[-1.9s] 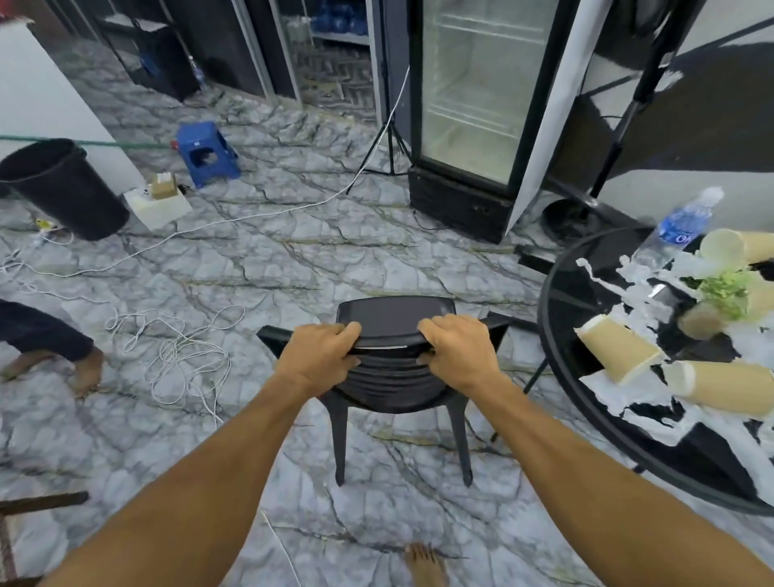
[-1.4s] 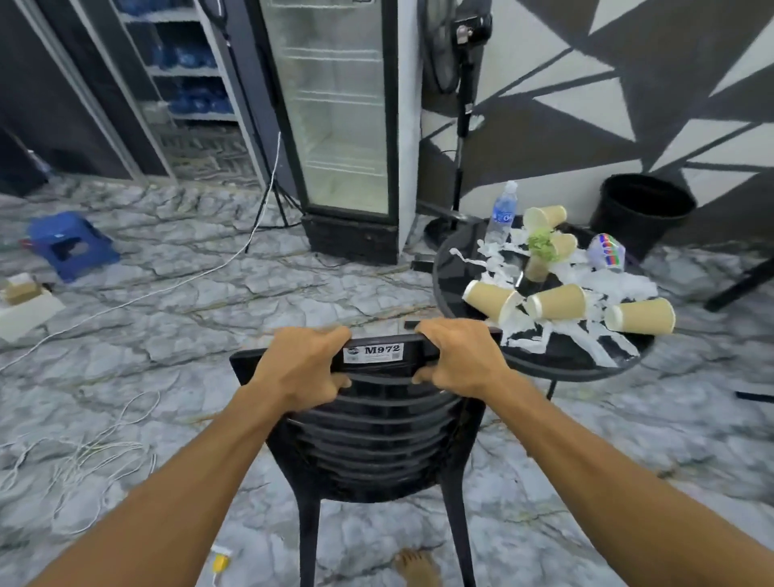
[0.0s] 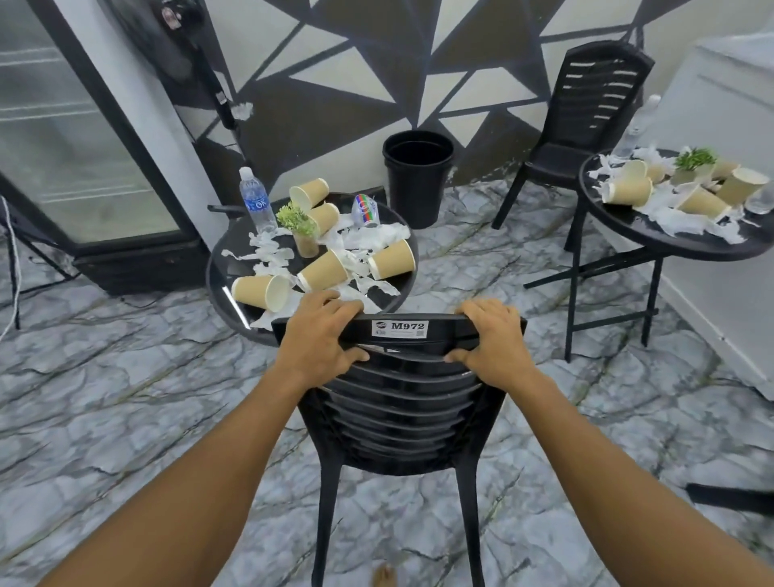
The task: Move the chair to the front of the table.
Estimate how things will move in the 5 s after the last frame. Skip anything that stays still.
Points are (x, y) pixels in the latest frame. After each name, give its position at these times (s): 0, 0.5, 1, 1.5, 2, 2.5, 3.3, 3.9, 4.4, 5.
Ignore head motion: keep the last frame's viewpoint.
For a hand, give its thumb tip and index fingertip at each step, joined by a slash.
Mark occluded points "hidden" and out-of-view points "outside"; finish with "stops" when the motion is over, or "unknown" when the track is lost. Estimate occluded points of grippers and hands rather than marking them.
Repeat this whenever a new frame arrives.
black plastic chair: (399, 418) (391, 381) (378, 403) (385, 428) (354, 471) (353, 521) (375, 512) (317, 437) (317, 437) hidden
left hand: (366, 362)/(355, 311) (373, 326)/(353, 294) (340, 363)/(318, 333) (344, 442)/(330, 425) (313, 510)/(287, 505) (335, 547)/(315, 560) (338, 549)/(318, 547) (551, 400)/(526, 363) (601, 306)/(581, 288) (545, 205)/(535, 195)
right hand: (442, 360)/(458, 321) (431, 336)/(460, 298) (412, 361)/(436, 321) (425, 425)/(439, 393) (394, 497)/(410, 467) (400, 524)/(415, 508) (404, 539)/(415, 504) (599, 389)/(590, 365) (629, 308)/(622, 298) (569, 201)/(565, 197)

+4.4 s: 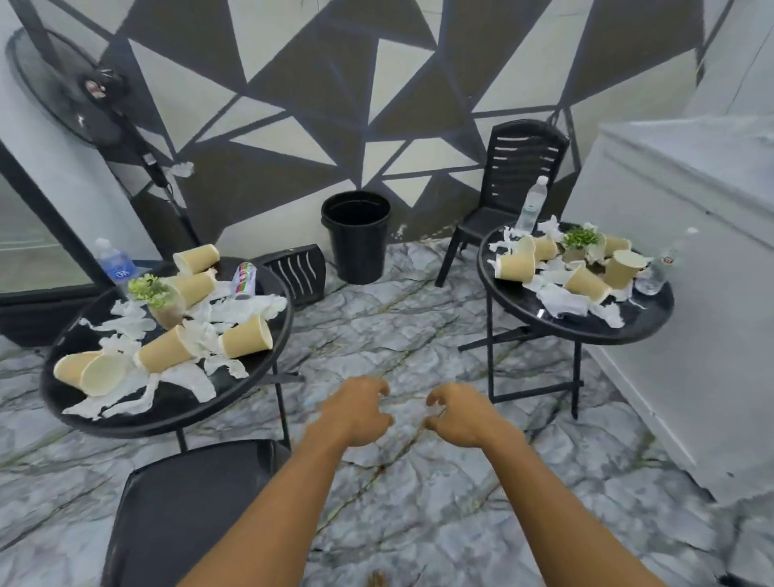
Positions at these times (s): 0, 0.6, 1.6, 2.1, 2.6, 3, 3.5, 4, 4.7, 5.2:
black plastic chair: (288, 276) (288, 276) (288, 276) (288, 276) (235, 292) (230, 302) (225, 233) (199, 228) (172, 224) (171, 241)
left hand: (394, 415)/(388, 390) (396, 287)/(392, 275) (337, 198)/(332, 196) (305, 194)/(300, 194) (307, 239)/(300, 238) (301, 245)/(300, 246) (251, 174)/(236, 166) (242, 168)/(220, 163) (212, 158)/(186, 147) (151, 162)/(141, 159)
right hand: (421, 419)/(430, 402) (418, 285)/(421, 279) (354, 193)/(354, 191) (316, 192)/(313, 194) (315, 236)/(312, 237) (312, 244)/(307, 243) (255, 168)/(252, 170) (199, 150)/(185, 149) (178, 158)/(176, 159) (138, 154)/(120, 152)

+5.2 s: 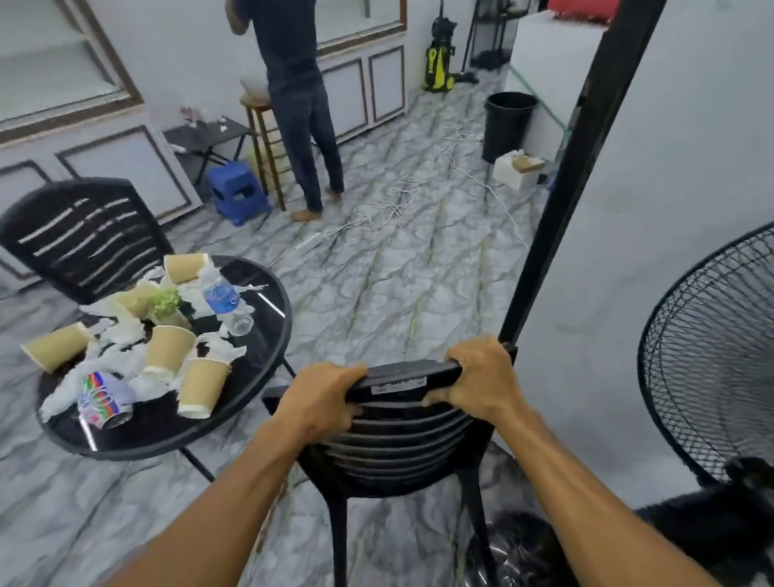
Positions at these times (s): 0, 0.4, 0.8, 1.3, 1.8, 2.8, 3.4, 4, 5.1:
black plastic chair: (397, 442) (393, 430) (388, 447) (332, 487) (319, 467) (299, 463) (293, 481) (314, 505) (312, 510)
left hand: (357, 407)/(358, 387) (348, 396)/(328, 367) (324, 428)/(295, 409) (246, 483)/(212, 446) (234, 444)/(195, 426) (269, 496)/(240, 507) (254, 536)/(224, 549) outside outside
right hand: (417, 406)/(458, 381) (414, 383)/(427, 339) (390, 399)/(420, 365) (318, 443)/(321, 383) (313, 412)/(313, 352) (330, 439)/(344, 399) (331, 463)/(343, 422) (387, 509)/(390, 483) (369, 519)/(381, 500)

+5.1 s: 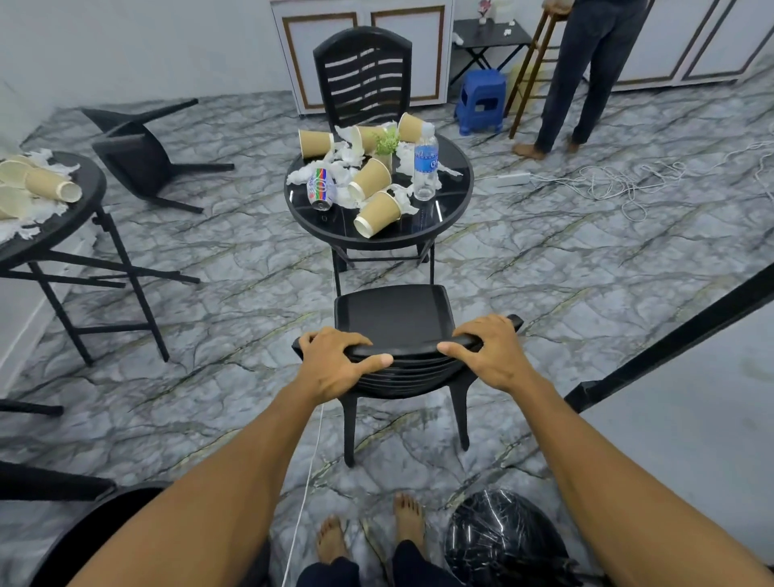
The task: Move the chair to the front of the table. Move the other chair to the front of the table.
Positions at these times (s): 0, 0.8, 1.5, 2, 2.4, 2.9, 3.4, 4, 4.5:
black plastic chair: (397, 341) (387, 342) (425, 345) (425, 345) (425, 345) (425, 345) hidden hidden hidden
left hand: (389, 350)/(374, 350) (378, 356)/(364, 363) (185, 338)/(177, 318) (154, 293)/(148, 275) (170, 268)/(164, 253) (167, 211)/(165, 201) (146, 136)/(145, 129) (166, 71)/(163, 67) (174, 39)/(173, 38)
right hand: (440, 340)/(454, 344) (431, 355)/(446, 356) (227, 321)/(238, 312) (195, 279)/(206, 268) (195, 256)/(205, 247) (193, 199)/(203, 194) (164, 132)/(176, 132) (178, 67)/(186, 68) (184, 36)/(191, 38)

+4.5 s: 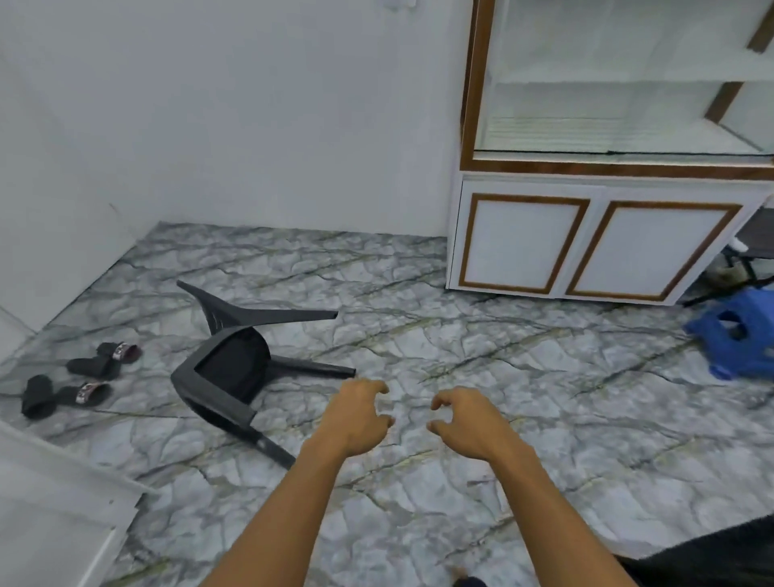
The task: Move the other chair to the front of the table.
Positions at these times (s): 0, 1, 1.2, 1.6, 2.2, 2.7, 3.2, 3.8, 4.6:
black plastic chair: (227, 369) (227, 369) (227, 369) (227, 369) (227, 369) (227, 369) (231, 367) (219, 360) (243, 398)
left hand: (395, 414)/(385, 387) (381, 222)/(373, 218) (361, 204)/(353, 201) (312, 190)/(303, 189) (224, 187)/(213, 190) (178, 221)/(172, 226) (187, 277)/(175, 281) (146, 257)/(130, 259) (148, 263)/(132, 268)
right hand: (426, 422)/(433, 407) (396, 215)/(397, 213) (375, 200)/(376, 198) (324, 181)/(322, 180) (232, 178)/(226, 181) (184, 215)/(184, 220) (193, 270)/(179, 274) (160, 262)/(140, 270) (128, 264)/(91, 277)

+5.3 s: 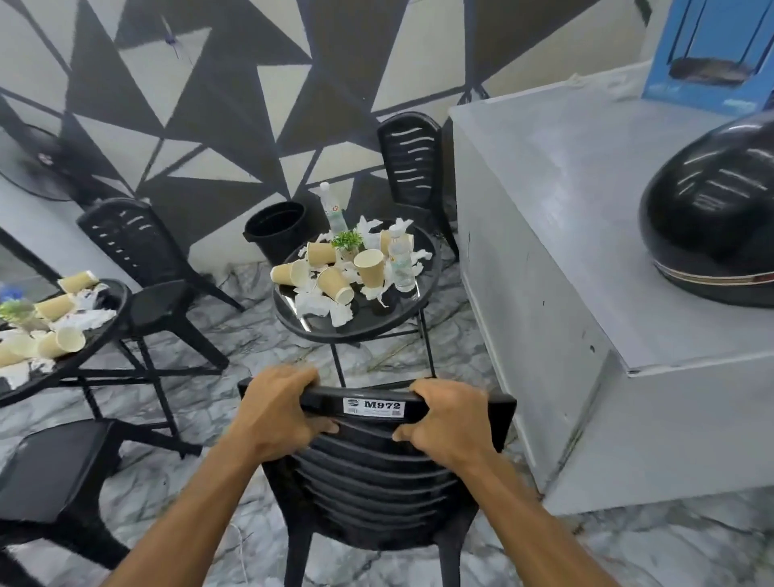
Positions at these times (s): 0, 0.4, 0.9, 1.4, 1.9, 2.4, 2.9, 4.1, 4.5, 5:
black plastic chair: (373, 478) (423, 422) (431, 401) (407, 418) (388, 402) (389, 400) (392, 406) (389, 438) (387, 438) (391, 432)
left hand: (337, 432)/(307, 400) (383, 377)/(358, 352) (378, 335)/(372, 306) (339, 334)/(322, 318) (319, 341)/(302, 327) (314, 339)/(309, 320) (320, 364)/(305, 354) (329, 477)/(306, 487) (325, 482)/(306, 487) (304, 470)/(296, 460)
right hand: (391, 439)/(422, 409) (426, 377)/(447, 360) (430, 338)/(445, 312) (383, 335)/(402, 312) (368, 340)/(383, 315) (359, 338)/(374, 317) (375, 358)/(393, 337) (369, 474)/(401, 461) (364, 475)/(395, 467) (401, 456)/(408, 441)

